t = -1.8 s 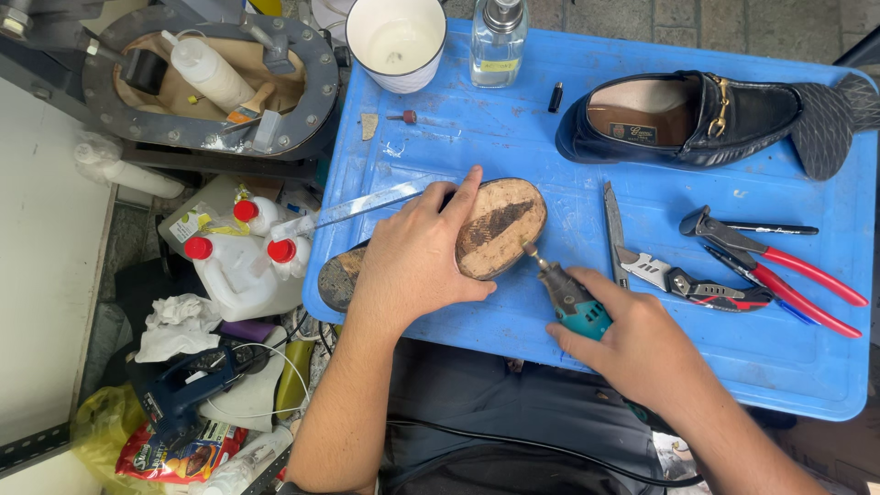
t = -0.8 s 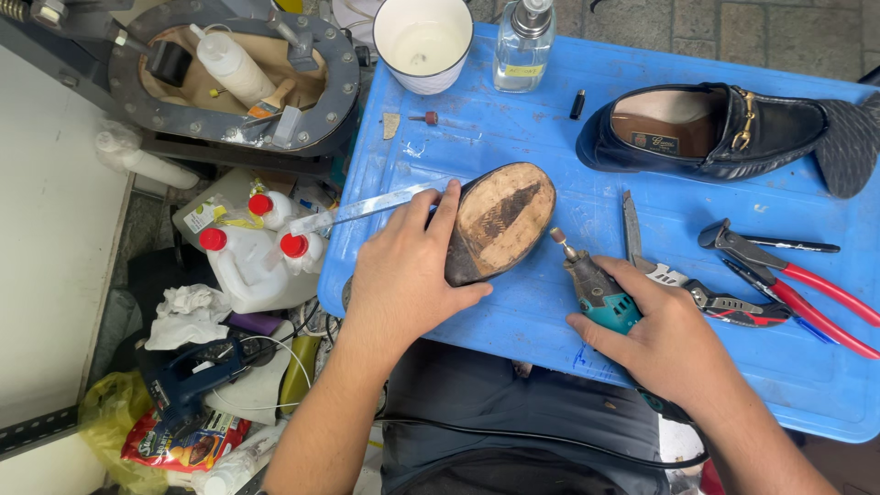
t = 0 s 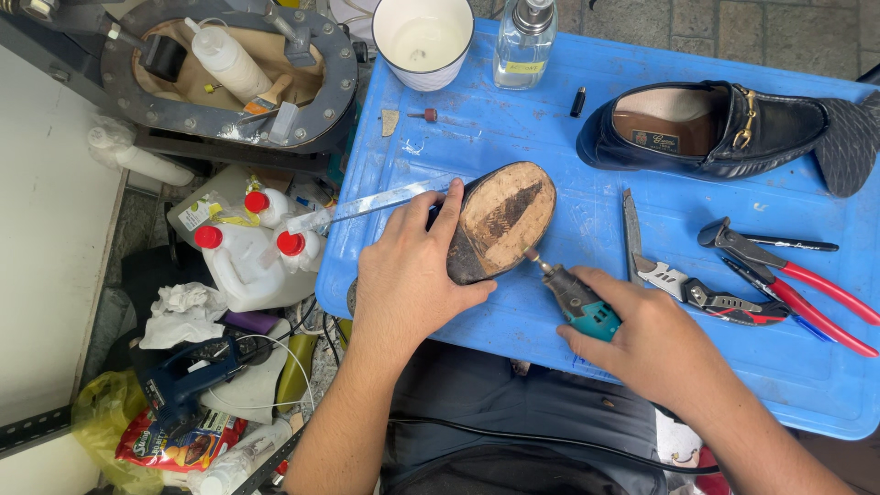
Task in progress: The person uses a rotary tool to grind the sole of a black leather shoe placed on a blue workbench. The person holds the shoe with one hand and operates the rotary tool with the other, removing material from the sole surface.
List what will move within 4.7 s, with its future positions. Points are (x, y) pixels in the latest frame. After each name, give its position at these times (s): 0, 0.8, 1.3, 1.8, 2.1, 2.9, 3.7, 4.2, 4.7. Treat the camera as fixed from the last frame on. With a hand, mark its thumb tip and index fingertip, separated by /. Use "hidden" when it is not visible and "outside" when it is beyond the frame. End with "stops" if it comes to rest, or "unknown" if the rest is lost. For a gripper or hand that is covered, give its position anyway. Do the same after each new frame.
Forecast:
black leather shoe with stripped tan sole: (452, 245) (453, 242) (455, 243) (455, 243) (454, 244) (450, 252) (436, 236) (438, 211) (443, 208)
teal corded rotary tool: (598, 323) (603, 317) (591, 328) (584, 334) (589, 327) (653, 317) (658, 311) (643, 322) (627, 324)
left hand: (490, 294)/(456, 181) (490, 294)/(455, 182) (491, 295)/(456, 182) (492, 296)/(457, 182) (492, 296)/(455, 184) (463, 310)/(478, 192) (455, 300)/(491, 189) (478, 284)/(509, 190) (479, 280)/(511, 184)
right hand: (563, 334)/(573, 267) (563, 329)/(579, 266) (553, 337)/(565, 271) (548, 341)/(560, 279) (551, 341)/(570, 280) (610, 329)/(629, 264) (610, 318)/(631, 260) (595, 338)/(607, 271) (583, 339)/(595, 269)

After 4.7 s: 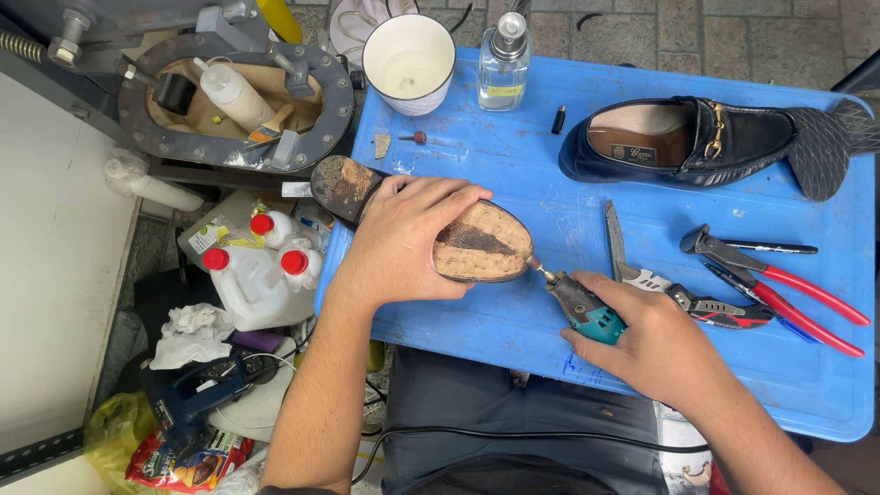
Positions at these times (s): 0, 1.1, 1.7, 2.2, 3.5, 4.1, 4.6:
teal corded rotary tool: (605, 327) (603, 328) (600, 334) (595, 335) (600, 310) (594, 311) (589, 312)
left hand: (460, 289)/(484, 197) (459, 290)/(485, 196) (460, 290)/(486, 197) (462, 287)/(484, 195) (487, 267)/(476, 175) stops
right hand: (563, 343)/(573, 275) (560, 344)/(572, 276) (562, 351)/(572, 290) (557, 353)/(567, 288) (560, 323)/(580, 261) (554, 321)/(574, 259) (551, 324)/(572, 263)

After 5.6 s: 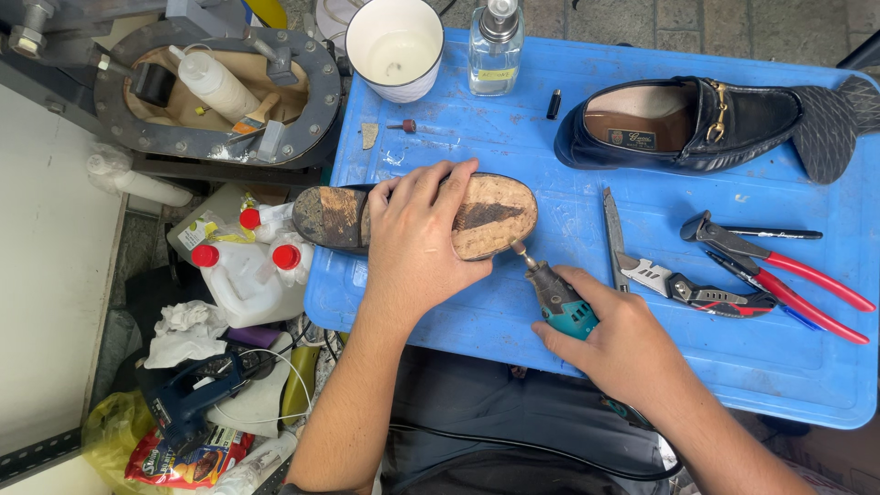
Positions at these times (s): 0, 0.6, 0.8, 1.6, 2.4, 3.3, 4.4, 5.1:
black leather shoe with stripped tan sole: (415, 217) (416, 217) (416, 217) (416, 220) (422, 224) (431, 241) (432, 245) (437, 245)
teal corded rotary tool: (577, 322) (590, 303) (581, 311) (568, 303) (598, 291) (573, 302) (561, 307) (541, 326)
left hand: (485, 262)/(472, 164) (485, 261)/(472, 164) (486, 261)/(473, 165) (487, 263)/(472, 165) (450, 274)/(444, 168) (477, 287)/(432, 182) stops
right hand: (538, 333)/(558, 270) (552, 313)/(575, 256) (541, 325)/(564, 266) (529, 312)/(547, 256) (558, 296)/(584, 242) (534, 320)/(552, 254) (526, 323)/(535, 264) (502, 342)/(516, 275)

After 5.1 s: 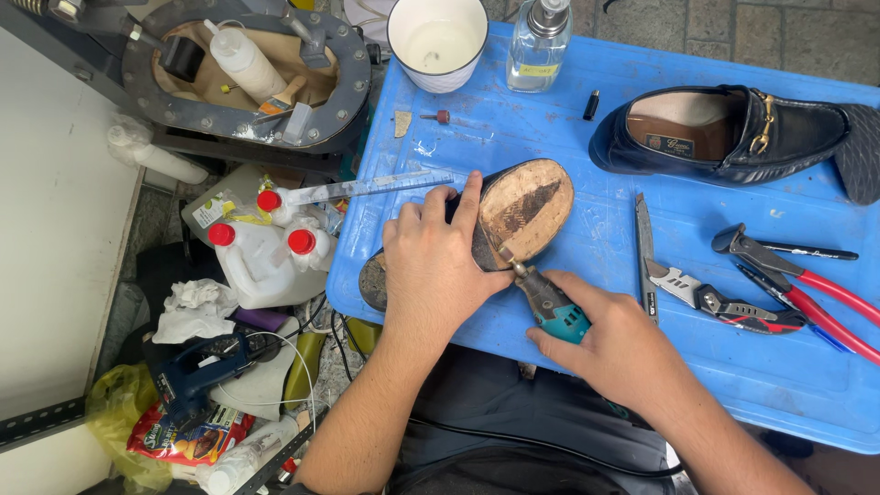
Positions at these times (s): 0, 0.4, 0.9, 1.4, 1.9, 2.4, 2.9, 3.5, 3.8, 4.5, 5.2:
black leather shoe with stripped tan sole: (467, 237) (467, 238) (468, 237) (466, 236) (486, 251) (488, 243) (488, 245) (486, 245) (478, 233) stops
teal corded rotary tool: (568, 326) (571, 329) (569, 327) (586, 315) (629, 285) (632, 281) (631, 282) (638, 282) (625, 294) (634, 302) (623, 307)
left hand: (510, 279)/(473, 176) (519, 282)/(474, 176) (516, 278)/(474, 176) (512, 286)/(473, 173) (494, 310)/(529, 242) (506, 302)/(497, 275) (515, 301)/(506, 274) (512, 308)/(503, 203) (502, 290)/(486, 177) stops
right hand: (528, 339)/(544, 272) (531, 342)/(545, 276) (528, 339)/(545, 274) (547, 330)/(558, 273) (621, 273)/(596, 237) (628, 258)/(603, 230) (624, 257)/(603, 229) (619, 259)/(617, 228) (589, 280)/(594, 250) (589, 287)/(593, 252) (580, 308)/(598, 267)

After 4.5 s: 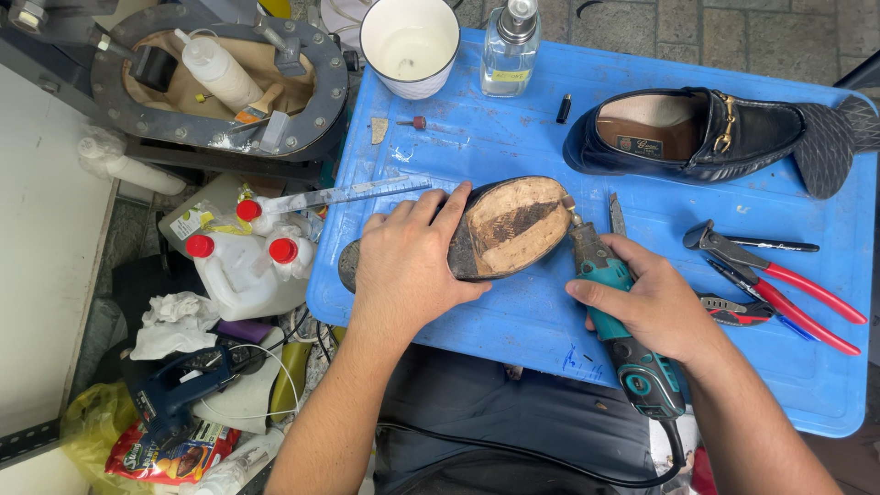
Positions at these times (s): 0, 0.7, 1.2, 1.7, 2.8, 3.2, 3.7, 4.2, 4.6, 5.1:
teal corded rotary tool: (615, 302) (605, 308) (651, 308) (634, 333) (620, 332) (619, 337) (620, 334) (618, 333) (612, 339) (615, 332)
left hand: (483, 294)/(462, 182) (484, 296)/(465, 184) (437, 278)/(484, 192) (474, 300)/(502, 207) (482, 316)/(502, 207) stops
right hand: (571, 290)/(574, 255) (563, 310)/(580, 270) (613, 324)/(619, 264) (591, 353)/(591, 282) (579, 352)/(583, 286) (579, 357)/(569, 288) (579, 352)/(575, 281) (577, 352)/(574, 282) (570, 359)/(572, 290) (571, 349)/(579, 277)

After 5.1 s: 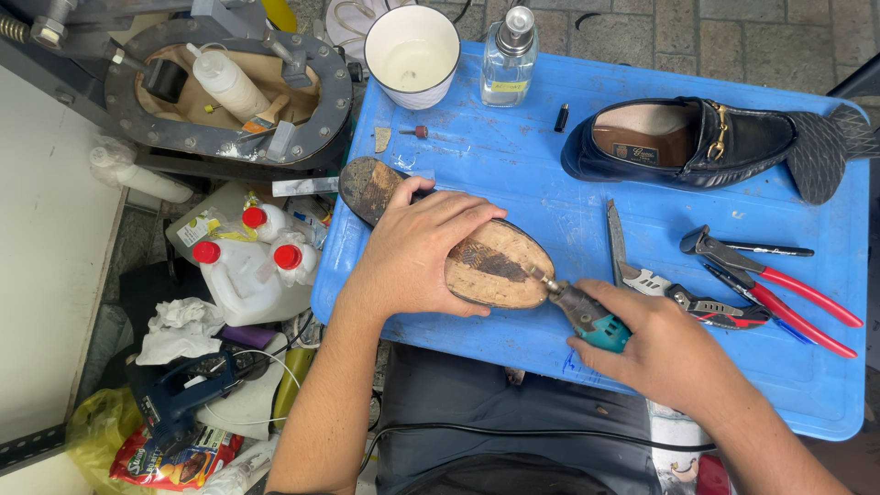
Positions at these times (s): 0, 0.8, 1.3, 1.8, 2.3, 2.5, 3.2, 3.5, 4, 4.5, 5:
teal corded rotary tool: (610, 333) (612, 340) (606, 341) (602, 345) (600, 345) (602, 340) (606, 333) (597, 345) (592, 346) stops
right hand: (568, 349)/(575, 280) (566, 356)/(570, 286) (563, 357)/(565, 290) (562, 363)/(563, 296) (560, 365)/(561, 296) (563, 357)/(567, 291) (565, 353)/(575, 292) (559, 364)/(559, 296) (554, 362)/(554, 297) stops

